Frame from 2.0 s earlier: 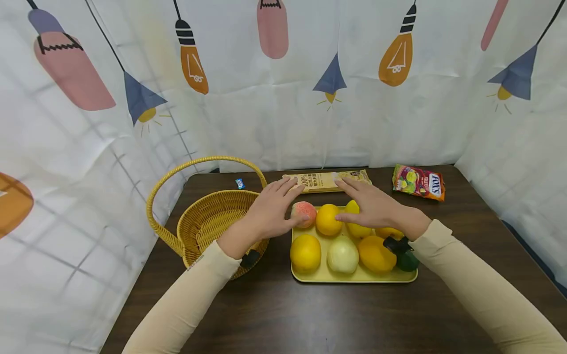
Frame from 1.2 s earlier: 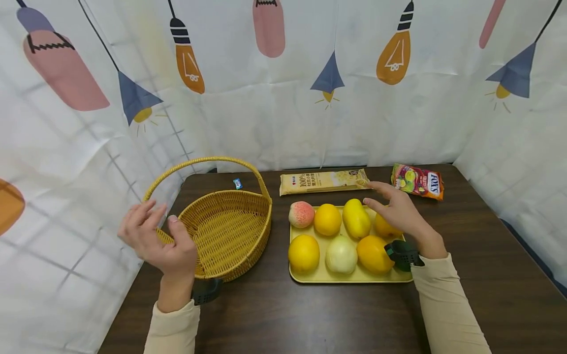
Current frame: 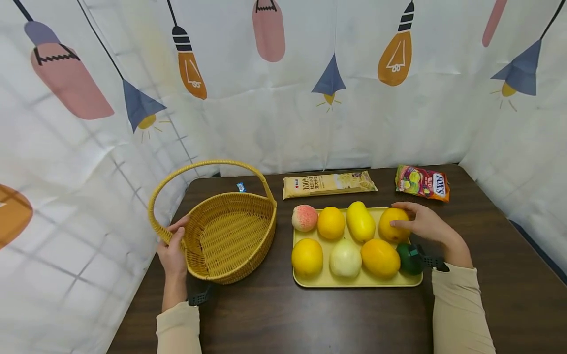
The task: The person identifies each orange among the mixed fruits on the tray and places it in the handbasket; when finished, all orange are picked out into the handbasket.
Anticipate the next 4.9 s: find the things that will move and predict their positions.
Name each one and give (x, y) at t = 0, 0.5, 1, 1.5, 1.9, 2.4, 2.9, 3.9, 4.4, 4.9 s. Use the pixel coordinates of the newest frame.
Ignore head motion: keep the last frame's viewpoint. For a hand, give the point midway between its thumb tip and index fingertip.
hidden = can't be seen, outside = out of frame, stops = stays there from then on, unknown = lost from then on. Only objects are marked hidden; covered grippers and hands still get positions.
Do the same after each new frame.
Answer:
orange: (393, 225) (392, 224) (394, 222) (385, 202) (356, 198) (320, 210) (286, 217) (241, 234) (227, 231) (220, 230)
left hand: (171, 224) (181, 233) (181, 235) stops
right hand: (386, 214) (385, 219) (386, 216) (380, 195) (350, 192) (312, 205) (278, 212) (230, 230) (214, 227) (207, 226)

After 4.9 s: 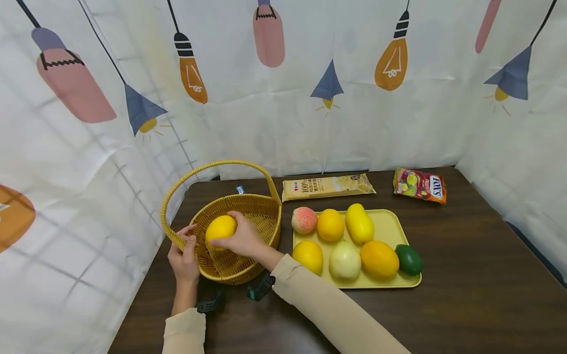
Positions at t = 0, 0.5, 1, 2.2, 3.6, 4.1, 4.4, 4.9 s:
orange: (221, 232) (224, 234) (221, 224) (233, 233) stops
right hand: (208, 228) (211, 229) (212, 227) (288, 208) (319, 216) stops

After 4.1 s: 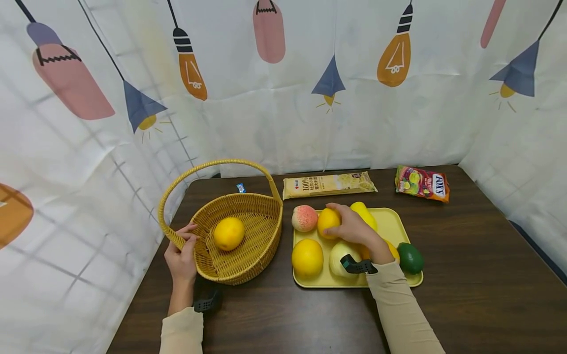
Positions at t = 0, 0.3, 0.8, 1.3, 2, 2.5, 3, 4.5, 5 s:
orange: (330, 224) (329, 224) (331, 222) (331, 208) (299, 210) (281, 222) (260, 232) (224, 251) (220, 251)
right hand: (317, 219) (318, 220) (321, 218) (320, 203) (290, 205) (269, 217) (246, 228) (207, 250) (208, 252)

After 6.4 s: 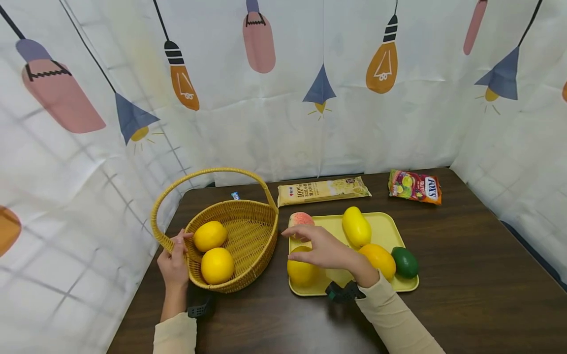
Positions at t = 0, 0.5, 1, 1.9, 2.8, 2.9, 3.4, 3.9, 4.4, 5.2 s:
orange: (303, 266) (303, 266) (302, 267) (302, 267) (287, 243) (281, 242) (259, 243) (244, 241) (237, 233) (237, 225)
right hand: (276, 249) (286, 255) (286, 260) (289, 269) (271, 243) (268, 244) (243, 242) (228, 240) (221, 231) (223, 220)

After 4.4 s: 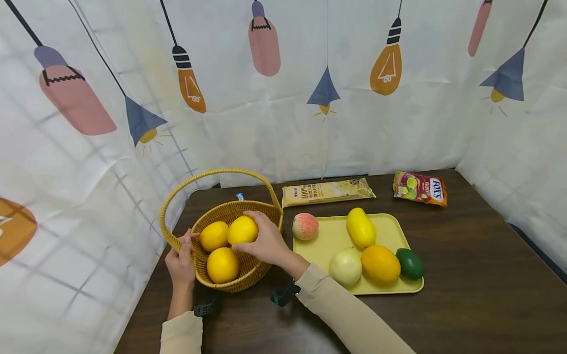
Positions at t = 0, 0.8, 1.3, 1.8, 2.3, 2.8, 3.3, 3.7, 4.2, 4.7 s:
right hand: (227, 231) (229, 221) (228, 223) (230, 220) (230, 231) (250, 246) (274, 245) (307, 236) (348, 229) (373, 229)

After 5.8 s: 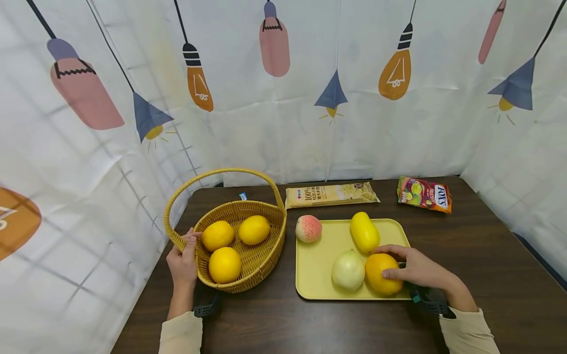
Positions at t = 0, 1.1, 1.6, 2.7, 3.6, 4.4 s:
large orange: (384, 273) (384, 268) (386, 256) (349, 232) (293, 239) (263, 241)
right hand: (373, 264) (375, 264) (378, 253) (340, 229) (281, 235) (249, 238)

